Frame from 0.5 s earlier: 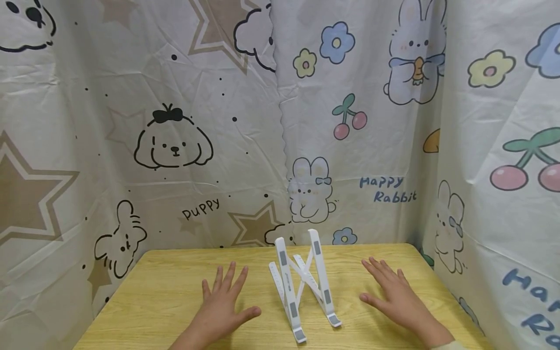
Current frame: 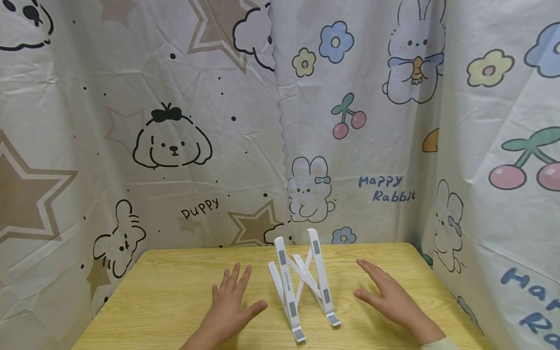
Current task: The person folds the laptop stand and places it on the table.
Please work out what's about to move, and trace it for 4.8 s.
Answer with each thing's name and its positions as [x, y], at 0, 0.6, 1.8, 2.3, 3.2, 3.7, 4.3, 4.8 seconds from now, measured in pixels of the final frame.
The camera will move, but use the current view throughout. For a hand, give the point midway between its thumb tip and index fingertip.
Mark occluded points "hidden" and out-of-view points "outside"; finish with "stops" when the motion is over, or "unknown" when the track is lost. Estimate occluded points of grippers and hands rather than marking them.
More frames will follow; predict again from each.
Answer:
left hand: [259, 279] [264, 277] [286, 288] [288, 291] [286, 285] [283, 283] [284, 285] [287, 286]
right hand: [353, 271] [345, 272] [325, 274] [322, 277] [324, 282] [322, 286] stops

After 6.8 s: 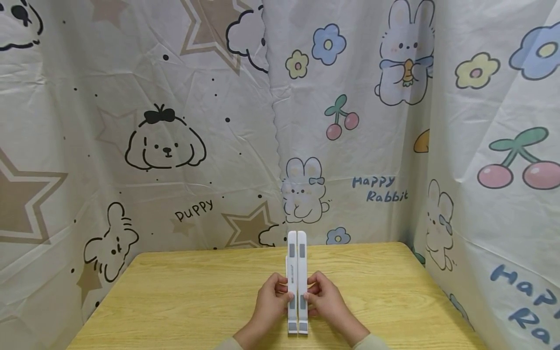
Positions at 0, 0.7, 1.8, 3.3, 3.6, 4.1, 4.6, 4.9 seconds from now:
white folding laptop stand: [297, 282] [297, 282] [299, 282] [314, 281] [317, 282] [318, 285] [308, 284] [307, 284]
left hand: [290, 287] [292, 288] [293, 312] [299, 316] [298, 315] [295, 313] [280, 298] [279, 298]
right hand: [303, 287] [304, 287] [301, 234] [323, 241] [329, 244] [330, 248] [323, 251] [323, 248]

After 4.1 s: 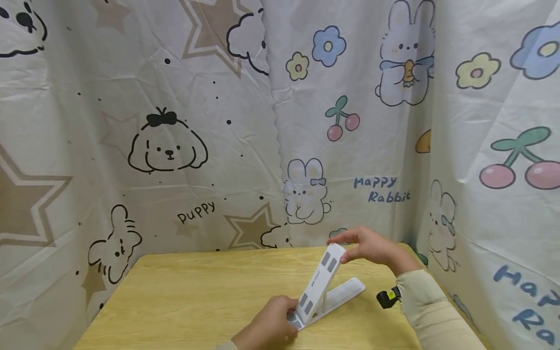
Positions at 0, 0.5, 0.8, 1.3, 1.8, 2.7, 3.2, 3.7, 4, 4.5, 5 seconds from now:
white folding laptop stand: [320, 286] [309, 285] [309, 285] [309, 287] [310, 289] [310, 289] [309, 289] [311, 291] [311, 290] [309, 291] [304, 292]
left hand: [298, 315] [282, 300] [282, 299] [311, 258] [330, 248] [327, 248] [324, 252] [322, 252] [321, 251] [314, 253] [306, 254]
right hand: [331, 249] [325, 252] [324, 249] [342, 266] [348, 287] [353, 306] [350, 310] [347, 313] [343, 319] [333, 322] [323, 324]

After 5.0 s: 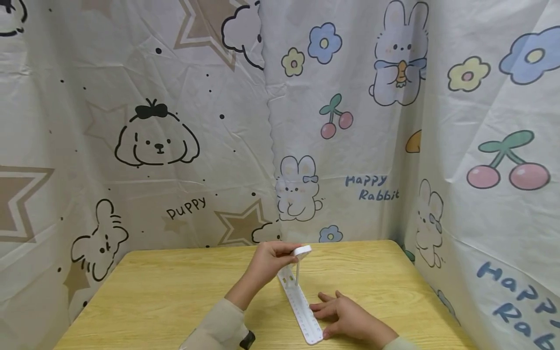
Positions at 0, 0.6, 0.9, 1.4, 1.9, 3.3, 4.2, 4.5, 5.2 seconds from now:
left hand: [299, 251] [287, 250] [284, 250] [276, 254] [276, 271] [280, 286] [279, 274] [279, 269] [282, 261]
right hand: [314, 320] [297, 325] [293, 326] [299, 299] [295, 278] [290, 285] [288, 275] [290, 268] [289, 261]

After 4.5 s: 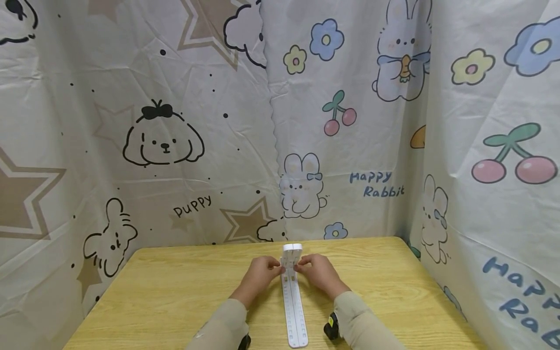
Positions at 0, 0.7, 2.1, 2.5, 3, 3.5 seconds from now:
white folding laptop stand: [292, 288] [292, 288] [294, 293] [294, 297] [294, 300] [294, 302]
left hand: [283, 266] [286, 257] [288, 285] [289, 291] [289, 297] [289, 299]
right hand: [294, 264] [293, 257] [296, 284] [297, 291] [298, 296] [297, 300]

